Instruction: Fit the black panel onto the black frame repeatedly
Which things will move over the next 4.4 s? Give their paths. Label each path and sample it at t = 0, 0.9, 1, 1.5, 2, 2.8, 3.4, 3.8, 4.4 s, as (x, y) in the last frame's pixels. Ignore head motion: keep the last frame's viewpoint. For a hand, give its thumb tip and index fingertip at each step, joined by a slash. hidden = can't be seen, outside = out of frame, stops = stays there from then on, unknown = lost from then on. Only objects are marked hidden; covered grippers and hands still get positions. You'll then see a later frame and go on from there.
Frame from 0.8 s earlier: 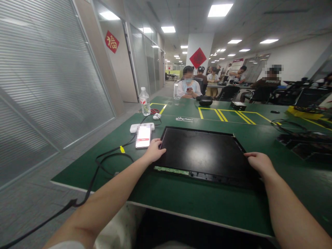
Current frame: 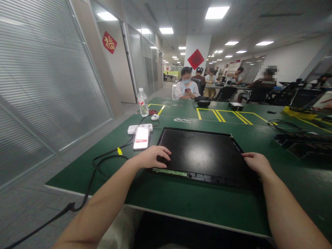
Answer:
left hand: (166, 167)/(171, 163) (161, 166)/(167, 162) (161, 166)/(167, 163) (161, 166)/(168, 163) (160, 165)/(168, 163) (162, 152)/(164, 145) (158, 151)/(164, 141) (159, 150)/(165, 139) (161, 146)/(158, 140)

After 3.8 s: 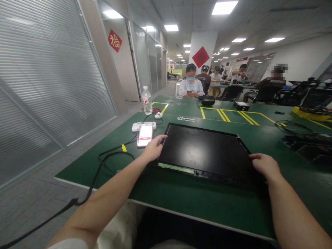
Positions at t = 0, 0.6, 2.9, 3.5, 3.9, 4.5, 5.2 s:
thin black rectangular panel: (205, 149) (205, 149) (205, 147) (204, 148) (204, 148) (203, 144) (207, 139)
left hand: (163, 148)/(168, 138) (164, 144)/(162, 138) (165, 144)/(170, 136) (172, 147)/(169, 145) (173, 148)/(169, 144) (173, 147)/(172, 141) (169, 139)/(166, 137)
right hand: (254, 163)/(248, 158) (253, 163)/(247, 158) (253, 163)/(246, 158) (252, 163)/(245, 157) (251, 163)/(245, 157) (247, 156)/(246, 154) unknown

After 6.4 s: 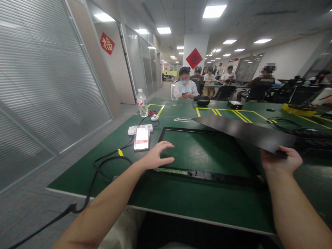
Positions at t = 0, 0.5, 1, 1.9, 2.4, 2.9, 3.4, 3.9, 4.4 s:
thin black rectangular panel: (244, 131) (257, 136) (271, 140) hidden hidden hidden (233, 129) (210, 135) (196, 136)
left hand: (174, 160)/(175, 149) (174, 181)/(180, 165) (175, 179)/(180, 165) (175, 178)/(179, 165) (175, 178)/(180, 165) (176, 169)/(179, 161) (168, 144)/(166, 140) (155, 136)/(158, 130) (148, 135)/(151, 128)

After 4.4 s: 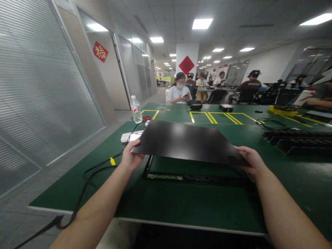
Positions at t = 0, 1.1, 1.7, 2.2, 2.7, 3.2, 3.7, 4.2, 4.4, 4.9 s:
thin black rectangular panel: (188, 140) (187, 146) (187, 147) (189, 147) (190, 149) (190, 148) (191, 152) stops
left hand: (141, 142)/(143, 135) (143, 152)/(145, 142) (147, 150)/(147, 143) (153, 145)/(151, 142) (157, 147)/(155, 144) (157, 146)/(156, 143) (160, 149)/(159, 147) (159, 148)/(161, 147) (157, 148)/(158, 145) (157, 152)/(159, 146)
right hand: (234, 149)/(230, 148) (234, 150)/(232, 148) (235, 151)/(234, 148) (236, 150)/(235, 149) (238, 150)/(237, 149) (238, 149)/(237, 149) (241, 151)/(239, 151) (238, 152)/(237, 152) stops

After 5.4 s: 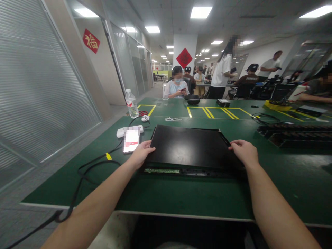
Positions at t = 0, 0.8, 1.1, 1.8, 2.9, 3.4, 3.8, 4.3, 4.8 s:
left hand: (157, 149)/(156, 142) (157, 149)/(155, 143) (157, 149)/(157, 142) (156, 148)/(157, 141) (154, 152)/(155, 147) (153, 153)/(154, 147) (155, 150)/(155, 145) (154, 141)/(155, 135) (154, 143)/(155, 136)

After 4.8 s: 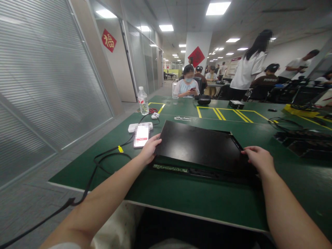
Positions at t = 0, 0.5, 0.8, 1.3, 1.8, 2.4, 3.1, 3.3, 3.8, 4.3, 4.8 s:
left hand: (163, 140)/(164, 133) (162, 143)/(165, 134) (163, 143)/(165, 135) (163, 143)/(165, 134) (164, 142)/(165, 133) (163, 145)/(164, 139) (162, 148)/(164, 143) (162, 149)/(163, 143) stops

